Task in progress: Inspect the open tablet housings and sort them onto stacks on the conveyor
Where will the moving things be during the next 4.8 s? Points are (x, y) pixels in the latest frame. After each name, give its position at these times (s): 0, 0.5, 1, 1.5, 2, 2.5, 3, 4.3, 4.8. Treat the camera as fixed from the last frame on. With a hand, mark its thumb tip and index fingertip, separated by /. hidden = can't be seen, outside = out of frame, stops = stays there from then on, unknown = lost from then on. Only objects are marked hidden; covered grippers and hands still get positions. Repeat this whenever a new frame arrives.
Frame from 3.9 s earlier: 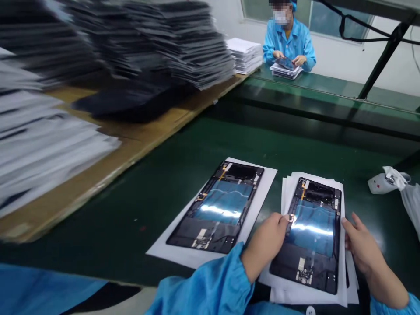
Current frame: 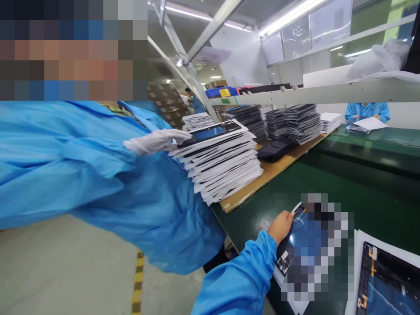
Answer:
open black tablet housing with blue film: (307, 243) (307, 248) (296, 241) (305, 245) (302, 236) stops
open black tablet housing with blue film: (390, 287) (390, 287) (390, 287) (390, 287) outside outside (392, 297) (374, 291) (363, 290)
white separator sheet: (387, 245) (387, 245) (387, 245) (387, 245) (387, 245) (396, 242) (409, 235) outside (382, 311)
left hand: (292, 212)/(292, 221) (297, 214)/(295, 224) (288, 213)/(286, 222) (299, 215)/(294, 212) (361, 280)/(360, 295) unknown

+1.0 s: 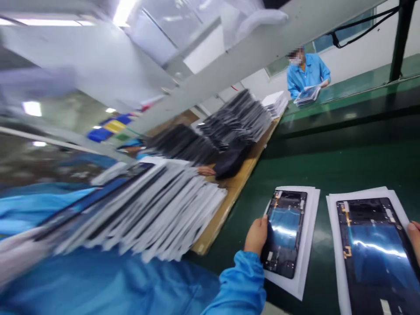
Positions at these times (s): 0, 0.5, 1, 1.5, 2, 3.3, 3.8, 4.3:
open black tablet housing with blue film: (379, 258) (379, 258) (362, 266) (357, 254) (347, 249) (324, 263) (320, 262) (318, 262)
white separator sheet: (364, 194) (364, 194) (364, 194) (360, 184) (363, 176) (395, 201) (361, 245) (374, 232)
left hand: (263, 214)/(266, 223) (272, 211)/(268, 210) (338, 235)/(342, 245) unknown
right hand: (406, 226)/(402, 226) (407, 224)/(403, 224) (402, 227)/(406, 222) (395, 226)/(399, 223) (403, 234)/(418, 219) (384, 242)/(373, 233) (379, 242)/(379, 240) (367, 246)/(366, 244)

